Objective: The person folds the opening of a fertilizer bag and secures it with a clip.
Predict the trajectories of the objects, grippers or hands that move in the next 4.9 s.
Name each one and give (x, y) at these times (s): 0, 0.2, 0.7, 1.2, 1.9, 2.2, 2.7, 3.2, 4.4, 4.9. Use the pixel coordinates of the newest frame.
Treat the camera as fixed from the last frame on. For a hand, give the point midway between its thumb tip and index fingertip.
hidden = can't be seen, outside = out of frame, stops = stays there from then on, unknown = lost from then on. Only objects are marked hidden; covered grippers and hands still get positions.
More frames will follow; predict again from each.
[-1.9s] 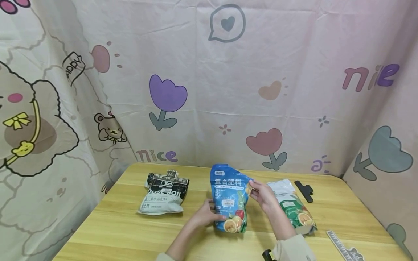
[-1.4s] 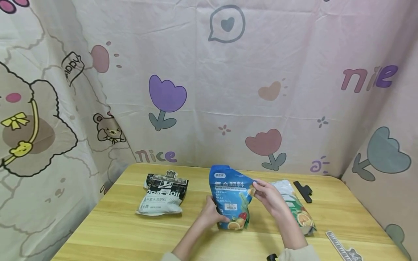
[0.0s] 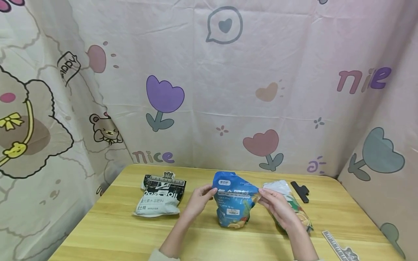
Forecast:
blue fertilizer bag: (234, 201) (234, 201) (233, 204) (233, 209) stops
left hand: (213, 189) (212, 186) (226, 192) (229, 195) (229, 198) (229, 199) (228, 199) (229, 197) (224, 193) (226, 198)
right hand: (255, 192) (257, 186) (239, 194) (233, 195) (233, 198) (233, 199) (234, 199) (235, 198) (242, 195) (237, 198)

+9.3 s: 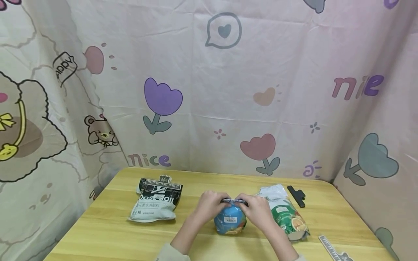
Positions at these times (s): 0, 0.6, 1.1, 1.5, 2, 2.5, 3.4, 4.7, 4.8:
left hand: (227, 206) (227, 203) (228, 202) (228, 203) (220, 200) stops
right hand: (231, 207) (232, 205) (232, 204) (233, 203) (243, 202) (260, 184) (305, 189) unknown

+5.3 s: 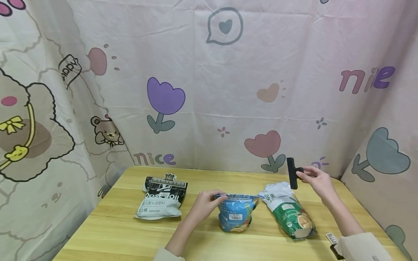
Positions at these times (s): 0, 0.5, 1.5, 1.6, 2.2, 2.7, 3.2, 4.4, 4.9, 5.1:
blue fertilizer bag: (236, 213) (236, 213) (236, 213) (236, 213) (236, 213) (236, 214) (236, 214) (236, 213) (235, 210) (234, 204)
black bag clip: (293, 173) (264, 178) (256, 183) (256, 183) (251, 186) (240, 191) (231, 194) (240, 194) (238, 189) (237, 182)
left hand: (224, 198) (224, 198) (224, 198) (224, 198) (224, 198) (224, 198) (223, 201) (223, 213) (224, 211) (222, 208)
right hand: (299, 171) (270, 178) (261, 186) (261, 186) (254, 188) (239, 191) (236, 194) (250, 212) (242, 211) (240, 209)

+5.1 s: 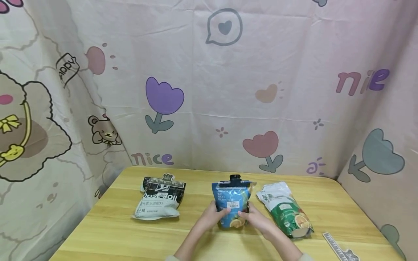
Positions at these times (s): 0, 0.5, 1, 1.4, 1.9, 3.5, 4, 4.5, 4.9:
blue fertilizer bag: (232, 204) (229, 198) (222, 208) (221, 207) (221, 207) (225, 209) stops
green and white fertilizer bag: (286, 210) (286, 210) (286, 210) (286, 210) (286, 210) (289, 209) (289, 209) (292, 207) (294, 203)
black bag clip: (235, 182) (231, 177) (225, 188) (223, 189) (222, 189) (227, 189) stops
left hand: (221, 208) (219, 204) (212, 209) (210, 210) (209, 209) (279, 224) (282, 224) stops
right hand: (238, 209) (233, 207) (226, 215) stops

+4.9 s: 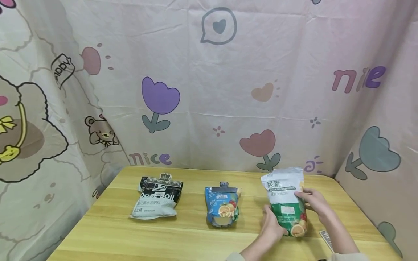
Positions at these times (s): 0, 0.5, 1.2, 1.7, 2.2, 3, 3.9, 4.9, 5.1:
green and white fertilizer bag: (286, 202) (293, 209) (299, 213) (299, 212) (300, 211) (299, 213) (297, 219) stops
left hand: (279, 222) (279, 222) (289, 209) (289, 199) (288, 197) (294, 202) (298, 204) (294, 206) (294, 205)
right hand: (297, 193) (308, 204) (321, 200) unknown

